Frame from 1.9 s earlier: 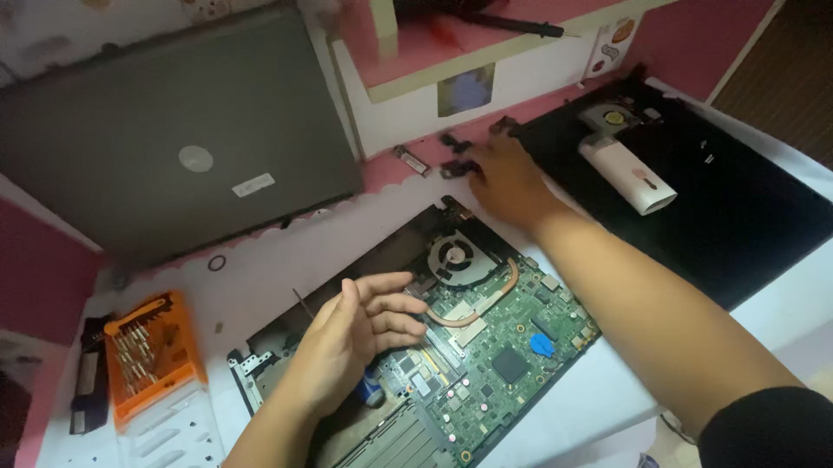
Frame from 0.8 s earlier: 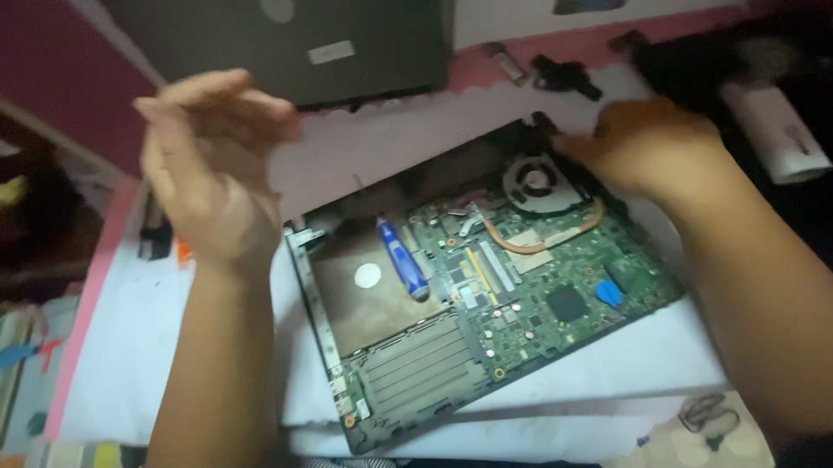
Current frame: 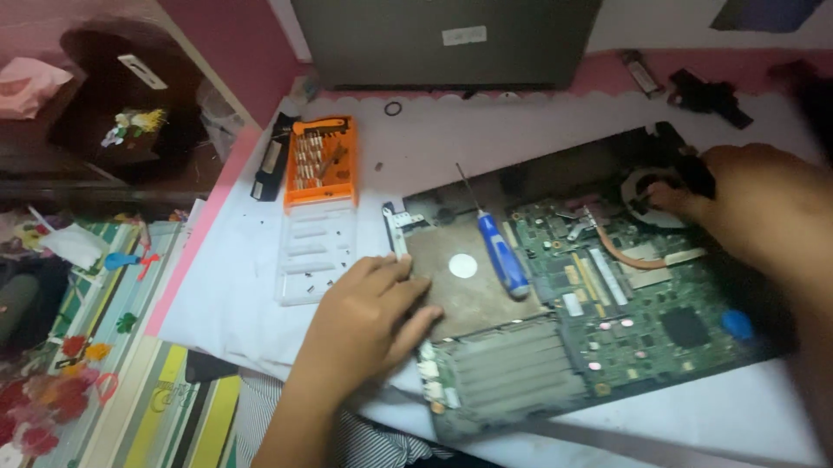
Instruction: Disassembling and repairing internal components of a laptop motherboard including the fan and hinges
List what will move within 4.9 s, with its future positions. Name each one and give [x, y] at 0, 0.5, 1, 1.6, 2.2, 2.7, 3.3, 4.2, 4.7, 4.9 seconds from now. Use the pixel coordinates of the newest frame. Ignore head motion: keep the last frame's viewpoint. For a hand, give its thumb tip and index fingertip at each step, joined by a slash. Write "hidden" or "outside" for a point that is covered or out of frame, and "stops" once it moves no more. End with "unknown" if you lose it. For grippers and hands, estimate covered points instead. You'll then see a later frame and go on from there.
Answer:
open laptop base with motherboard: [573, 279] [605, 279] [604, 273] [586, 265] [542, 237] stops
silver metal hinge bracket: [333, 162] [333, 162] [343, 150] [358, 132] [413, 181] [402, 217] [418, 227] [420, 219] [418, 216] [425, 209]
left hand: [438, 310]/[427, 281] [480, 369]/[465, 334] [320, 146]/[305, 149] [341, 106]/[355, 112] [392, 149]/[413, 160] [381, 193]/[384, 192] [382, 222]/[387, 234] [381, 209]/[380, 216] stops
right hand: [652, 197]/[713, 193] [677, 159]/[708, 148] [670, 157]/[695, 154] [632, 139]/[637, 106] [417, 204]/[423, 193] [405, 225]/[413, 224] [447, 234]/[432, 234] [430, 220]/[424, 212] [428, 215]/[424, 208] [437, 202]/[432, 192]

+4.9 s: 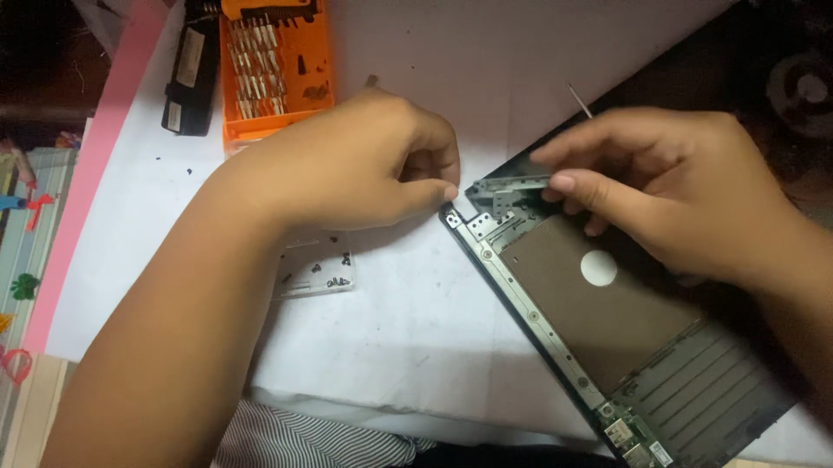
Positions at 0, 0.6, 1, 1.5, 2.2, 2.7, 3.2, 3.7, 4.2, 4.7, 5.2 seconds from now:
silver metal hinge bracket: [510, 189] [513, 191] [505, 185] [513, 188] [517, 191] [521, 178] [514, 192] [507, 195] [504, 192] [506, 193] [576, 195]
left hand: [446, 191]/[441, 203] [463, 194]/[479, 187] [482, 181]/[515, 147] [494, 185]/[505, 182] [495, 180]/[533, 182] [468, 147]/[501, 129] [481, 208]/[504, 201] [468, 205]/[493, 203] [463, 209]/[473, 208] [477, 217]/[473, 214] [502, 205]/[501, 212]
right hand: [554, 184]/[538, 161] [558, 199]/[530, 181] [563, 163]/[555, 162] [575, 175]/[561, 61] [558, 198]/[529, 154] [557, 175]/[542, 162] [551, 185]/[535, 167] [549, 200]/[519, 161] [565, 201]/[519, 168] [559, 205]/[522, 174] [668, 152]/[666, 158]

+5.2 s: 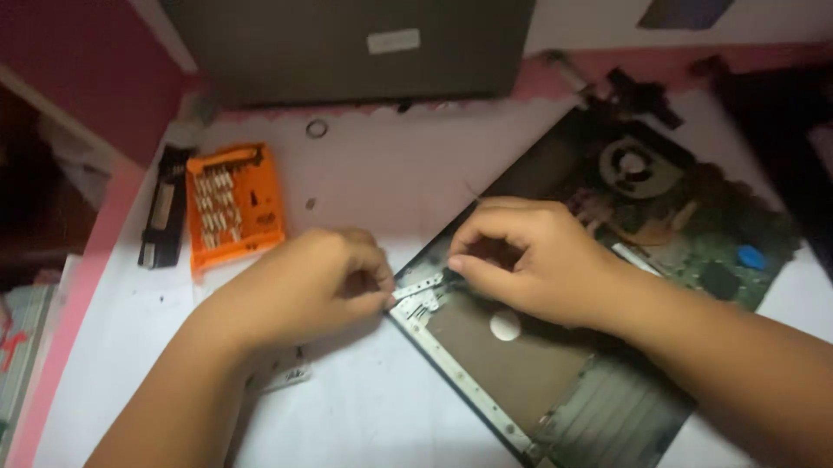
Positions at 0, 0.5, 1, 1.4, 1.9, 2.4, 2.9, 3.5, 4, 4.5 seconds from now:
open laptop base with motherboard: [592, 299] [592, 299] [606, 304] [586, 351] [587, 349] [591, 333] [601, 325] stops
blue-handled screwdriver: [474, 192] [646, 195] [725, 153] [789, 230] [814, 189] stops
silver metal hinge bracket: [419, 289] [471, 261] [547, 239] [561, 223] [653, 172] [662, 166] [660, 173] [663, 168] [663, 168] [674, 171]
left hand: [380, 300]/[387, 303] [453, 281]/[444, 304] [522, 256]/[513, 273] [524, 237]/[527, 256] [633, 179]/[611, 195] [634, 172]/[626, 191] [631, 182]/[636, 173] [624, 186]/[636, 156] [623, 184]/[631, 154] [625, 187]/[630, 161]
right hand: [453, 262]/[456, 264] [695, 177]/[685, 191] [739, 129]/[744, 164] [772, 191]/[755, 226] [760, 154]/[814, 179] [679, 159]/[665, 152] [679, 167]/[687, 174] [709, 162]/[698, 169] [690, 163]/[660, 154] [719, 184]/[653, 162]

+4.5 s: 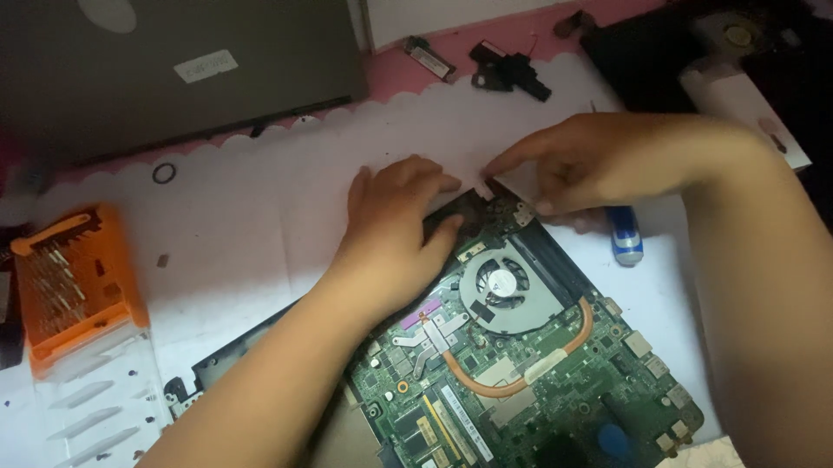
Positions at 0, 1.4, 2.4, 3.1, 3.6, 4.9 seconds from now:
silver metal hinge bracket: [501, 198] [504, 192] [510, 185] [478, 171] [475, 180] [503, 162]
left hand: [454, 222]/[459, 188] [457, 225]/[460, 192] [454, 222]/[459, 194] [453, 184]/[457, 185] [446, 186]/[449, 192] [448, 202]/[450, 169]
right hand: [542, 211]/[484, 185] [494, 162]/[484, 164] [534, 171]/[512, 151] [526, 218]/[498, 203] [511, 195]/[487, 154] [500, 137]/[502, 139]

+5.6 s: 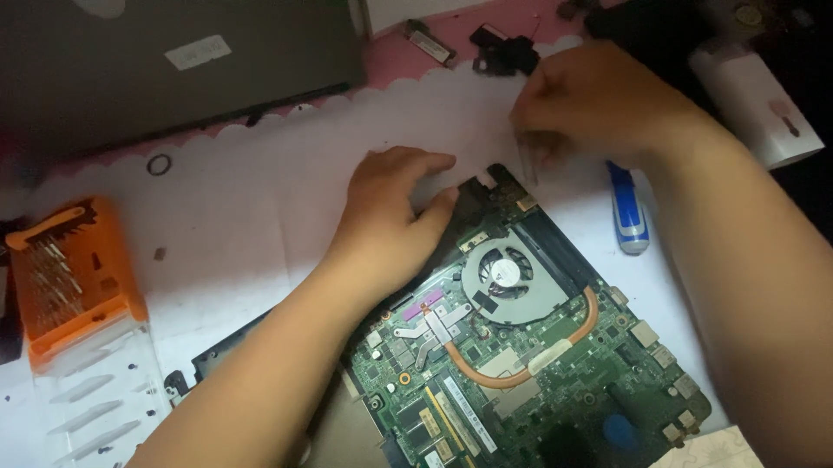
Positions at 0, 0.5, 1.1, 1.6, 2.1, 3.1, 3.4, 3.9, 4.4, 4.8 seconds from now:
silver metal hinge bracket: [526, 156] [510, 183] [510, 176] [520, 196] [519, 195] [520, 192] [524, 191] [522, 190] [521, 189] [519, 144]
left hand: [454, 194]/[453, 162] [464, 203]/[476, 169] [468, 215]/[486, 182] [467, 214]/[489, 183] [469, 215]/[485, 189] [471, 215]/[499, 192] [472, 221]/[497, 194] [471, 219]/[496, 196] [469, 220]/[496, 195] [472, 225]/[483, 184]
right hand: [516, 122]/[516, 126] [502, 159]/[498, 165] [505, 170]/[496, 161] [514, 191]/[497, 180] [513, 190]/[494, 179] [509, 188]/[503, 179] [514, 185]/[499, 174] [516, 183]/[499, 176] [515, 184]/[501, 176] [510, 153]/[506, 143]

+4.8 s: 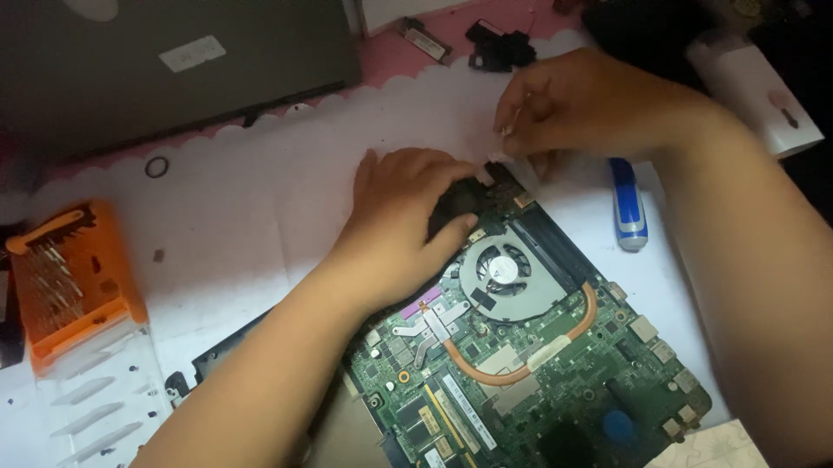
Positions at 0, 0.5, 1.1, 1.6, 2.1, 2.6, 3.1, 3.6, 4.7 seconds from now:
silver metal hinge bracket: [515, 140] [501, 150] [495, 159] [487, 166] [494, 165] [492, 164] [489, 162] [490, 148] [490, 153]
left hand: [469, 223]/[480, 181] [469, 222]/[474, 177] [470, 223]/[479, 176] [467, 220]/[467, 177] [465, 222]/[467, 178] [464, 223]/[478, 156] [463, 219]/[472, 162] [464, 219]/[464, 163] [466, 219]/[478, 158]
right hand: [507, 150]/[503, 139] [495, 147]/[500, 129] [487, 158]/[479, 138] [489, 166]/[478, 165] [490, 168]/[495, 163] [496, 158]/[480, 148] [493, 158]/[475, 143] [497, 144]/[481, 127] [492, 151]/[479, 137]

